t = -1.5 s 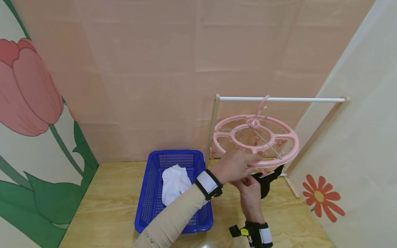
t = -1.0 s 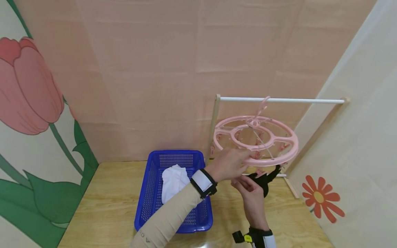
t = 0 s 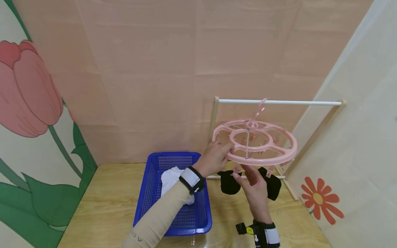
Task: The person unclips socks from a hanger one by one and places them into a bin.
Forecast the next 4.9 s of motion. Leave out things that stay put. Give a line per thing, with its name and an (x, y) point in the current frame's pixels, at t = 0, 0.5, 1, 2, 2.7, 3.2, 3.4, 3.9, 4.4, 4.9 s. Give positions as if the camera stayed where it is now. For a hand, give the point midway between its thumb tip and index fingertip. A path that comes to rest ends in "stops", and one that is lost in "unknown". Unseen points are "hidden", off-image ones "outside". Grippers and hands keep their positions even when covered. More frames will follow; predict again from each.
black sock: (230, 182) (230, 182) (230, 182) (230, 182) (230, 182) (223, 193) stops
left hand: (240, 154) (237, 152) (237, 151) (228, 160) (231, 179) (239, 180) (241, 182) (238, 185) stops
right hand: (249, 168) (245, 164) (240, 165) (241, 166) (243, 167) (242, 166) (243, 166) (244, 166) (245, 168) (246, 169)

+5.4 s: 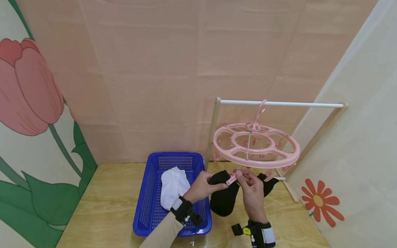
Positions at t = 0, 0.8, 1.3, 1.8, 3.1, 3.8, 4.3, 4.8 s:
black sock: (223, 194) (219, 191) (213, 187) (201, 182) (190, 187) (188, 191) (184, 190) (183, 193)
left hand: (235, 186) (234, 183) (227, 179) (214, 173) (204, 178) (201, 178) (199, 175) (195, 174)

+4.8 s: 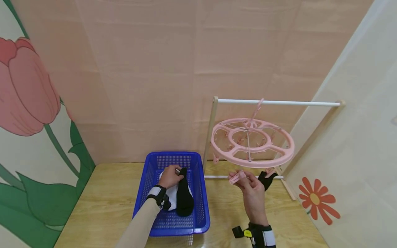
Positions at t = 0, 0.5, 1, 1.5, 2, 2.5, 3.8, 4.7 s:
black sock: (184, 193) (185, 193) (187, 203) stops
left hand: (193, 173) (188, 171) (191, 164) (217, 150) (251, 159) (266, 163) (248, 156) (239, 151)
right hand: (249, 171) (249, 171) (249, 172) (248, 172) (245, 173) (242, 176) (248, 180) (258, 168)

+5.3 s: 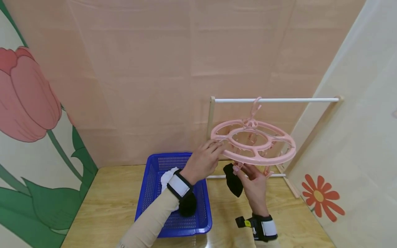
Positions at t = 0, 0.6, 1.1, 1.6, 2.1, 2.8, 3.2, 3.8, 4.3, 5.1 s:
black sock: (233, 180) (233, 180) (233, 180) (233, 180) (227, 190) (221, 190) (221, 191) (219, 192) (216, 188) (192, 187)
left hand: (233, 151) (233, 152) (232, 155) (229, 164) (241, 184) (240, 185) (240, 186) (239, 185) (229, 179) (204, 174)

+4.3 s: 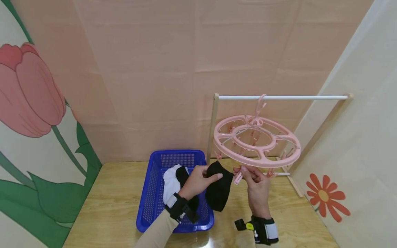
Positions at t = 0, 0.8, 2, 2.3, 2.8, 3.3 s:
black sock: (218, 187) (193, 185) (178, 189) (176, 188) stops
left hand: (231, 177) (206, 171) (188, 177) (184, 177) (181, 175) (180, 172)

